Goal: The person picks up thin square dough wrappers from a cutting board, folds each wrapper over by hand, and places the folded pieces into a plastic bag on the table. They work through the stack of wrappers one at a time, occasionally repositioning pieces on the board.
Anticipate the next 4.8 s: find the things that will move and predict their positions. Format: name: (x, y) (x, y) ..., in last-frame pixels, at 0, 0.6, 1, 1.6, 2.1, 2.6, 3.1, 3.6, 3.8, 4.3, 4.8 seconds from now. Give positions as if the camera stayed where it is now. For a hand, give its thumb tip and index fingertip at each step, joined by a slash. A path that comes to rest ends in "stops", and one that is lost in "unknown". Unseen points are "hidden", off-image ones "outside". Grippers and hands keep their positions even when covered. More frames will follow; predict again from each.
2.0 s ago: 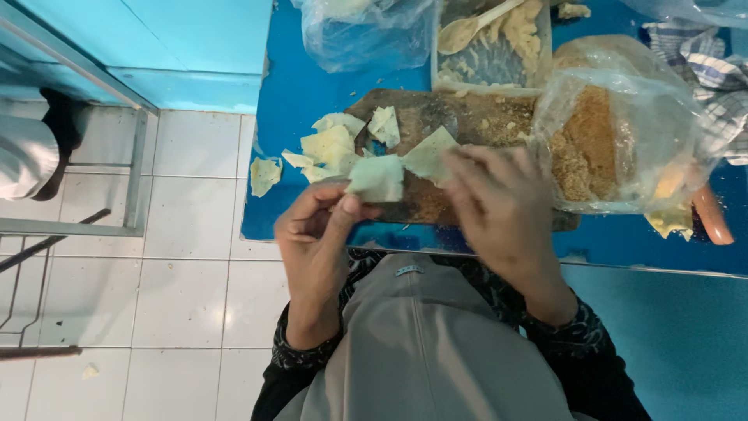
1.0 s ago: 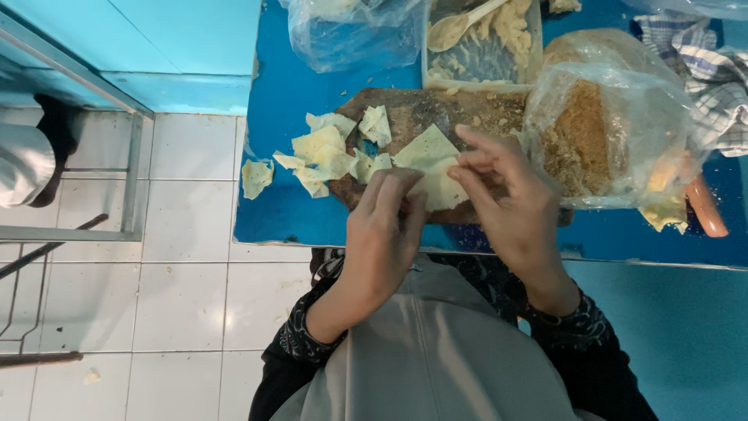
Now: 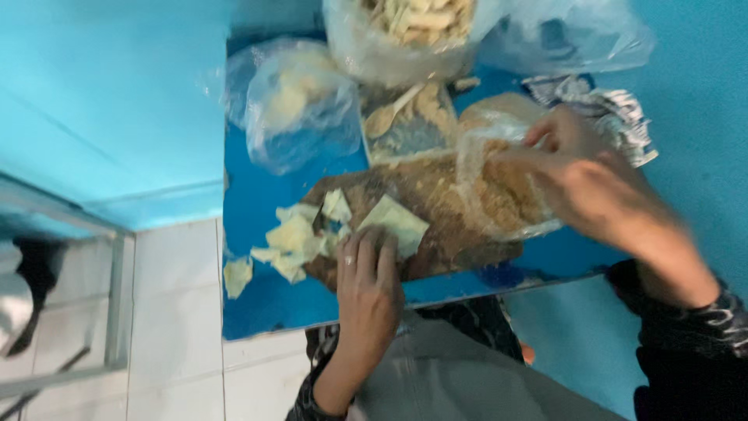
left hand: (390, 265)/(389, 235) (383, 270)/(384, 242) (384, 267)/(385, 239) (385, 275)/(387, 242) (385, 269)/(387, 242) (382, 270)/(386, 244) (371, 273)/(374, 252) (375, 262)/(364, 253) (376, 254)/(369, 251) (378, 255)/(371, 252) (373, 254)/(364, 249)
right hand: (530, 172)/(495, 157) (421, 127)/(412, 102) (432, 127)/(406, 123) (410, 245)/(380, 218) (426, 179)/(389, 158) (457, 162)/(447, 151) (528, 198)/(498, 157) (524, 198)/(526, 164) (432, 243)/(436, 211) (437, 233)/(423, 215) (431, 236)/(423, 215)

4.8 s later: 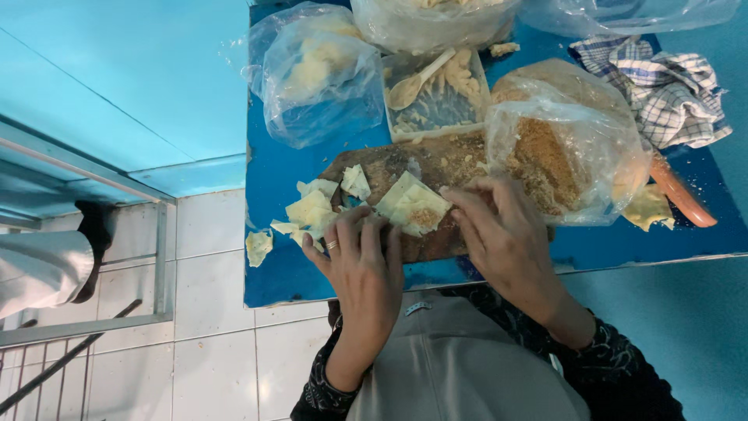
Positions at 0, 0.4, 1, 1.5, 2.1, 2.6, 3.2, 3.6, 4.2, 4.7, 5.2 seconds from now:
left hand: (393, 229)/(384, 224) (398, 230)/(393, 226) (400, 226)/(397, 214) (400, 231)/(396, 214) (412, 220)/(407, 212) (415, 243)/(415, 225) (412, 250)/(419, 225) (409, 250)/(418, 226) (403, 250)/(412, 227) stops
right hand: (455, 213)/(448, 191) (449, 214)/(444, 194) (447, 214)/(441, 195) (444, 206)/(443, 191) (435, 216)/(434, 199) (441, 224)/(435, 211) (444, 218)/(441, 191) (440, 208)/(439, 179) (450, 201)/(449, 176) (442, 216)/(446, 202) (436, 214)/(442, 207)

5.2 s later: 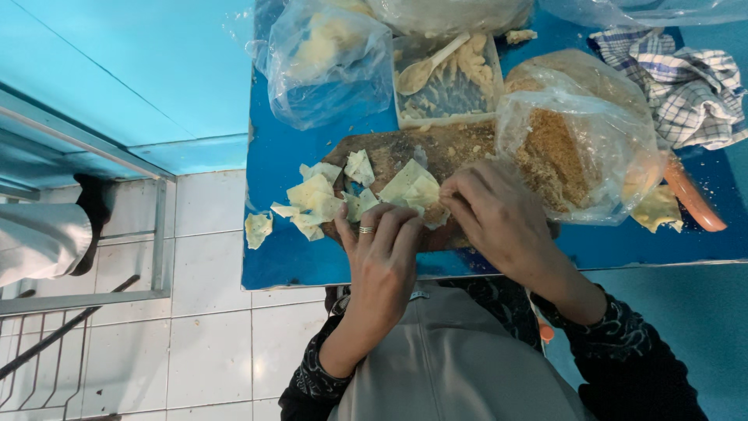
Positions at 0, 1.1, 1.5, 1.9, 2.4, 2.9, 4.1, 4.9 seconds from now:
left hand: (411, 238)/(416, 218) (411, 225)/(412, 215) (411, 225)/(413, 217) (411, 235)/(415, 216) (406, 242)/(414, 218) (406, 227)/(410, 203) (405, 215)/(404, 198) (410, 204)/(410, 195)
right hand: (442, 201)/(450, 194) (430, 237)/(437, 202) (450, 217)/(449, 203) (447, 223)/(438, 207) (440, 215)/(441, 202) (436, 241)/(437, 210) (428, 206)/(429, 197) (429, 195)/(430, 184)

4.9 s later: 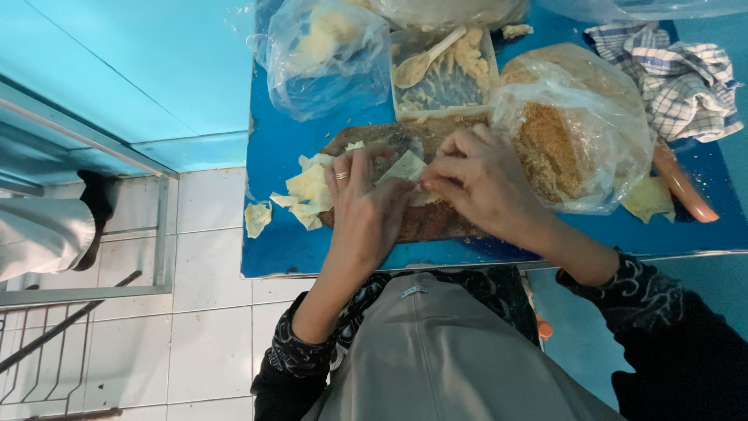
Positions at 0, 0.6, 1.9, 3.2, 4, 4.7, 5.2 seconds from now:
pale yellow dough wrapper: (418, 185) (415, 177) (424, 144) (408, 205) outside hidden hidden
left hand: (408, 196)/(408, 187) (404, 192)/(408, 181) (402, 193)/(393, 160) (409, 218)/(413, 208) (371, 189)/(370, 173) (356, 203)/(351, 192) (377, 199)/(368, 188)
right hand: (427, 188)/(427, 177) (427, 184)/(429, 175) (437, 152)/(446, 143) (427, 221)/(434, 189) outside (548, 145)/(542, 125) (559, 184)/(547, 144)

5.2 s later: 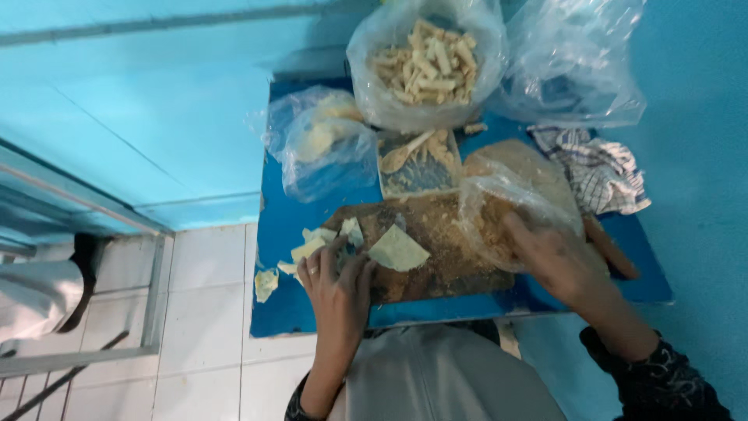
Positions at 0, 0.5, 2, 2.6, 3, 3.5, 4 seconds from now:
left hand: (369, 265)/(361, 256) (372, 264)/(366, 253) (390, 258)/(392, 244) (376, 282)/(381, 256) (383, 263)/(383, 247) (382, 262)/(382, 250) (391, 260)/(387, 255)
right hand: (520, 248)/(508, 215) (423, 266)/(428, 254) (421, 261)/(418, 250) (411, 277)/(407, 260) (407, 262)/(410, 254) (410, 267)/(410, 253) (414, 259)/(418, 253)

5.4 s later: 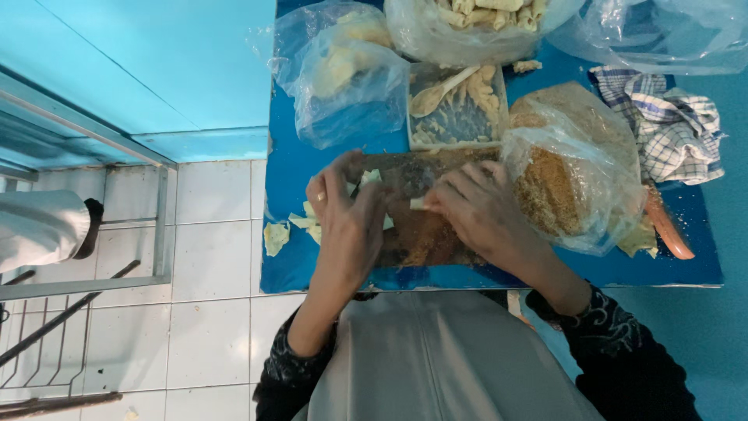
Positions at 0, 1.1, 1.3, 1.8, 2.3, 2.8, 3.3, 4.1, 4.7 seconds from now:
pale yellow dough wrapper: (421, 203) (415, 230) (417, 222) (505, 194) hidden hidden hidden hidden hidden
pale yellow dough wrapper: (313, 209) (313, 209) (313, 209) (313, 209) (327, 193) (403, 222) (430, 228) (421, 232) (429, 227)
left hand: (386, 203)/(393, 186) (401, 236)/(405, 215) (402, 232)/(401, 218) (325, 223)/(319, 202) (326, 200)/(316, 196) (407, 235)/(382, 222) (376, 238)/(360, 203) (399, 252)/(403, 224) (433, 266)/(415, 231)
right hand: (430, 209)/(434, 202) (428, 231)/(419, 195) (423, 242)/(417, 212) (509, 195)/(501, 174) unknown

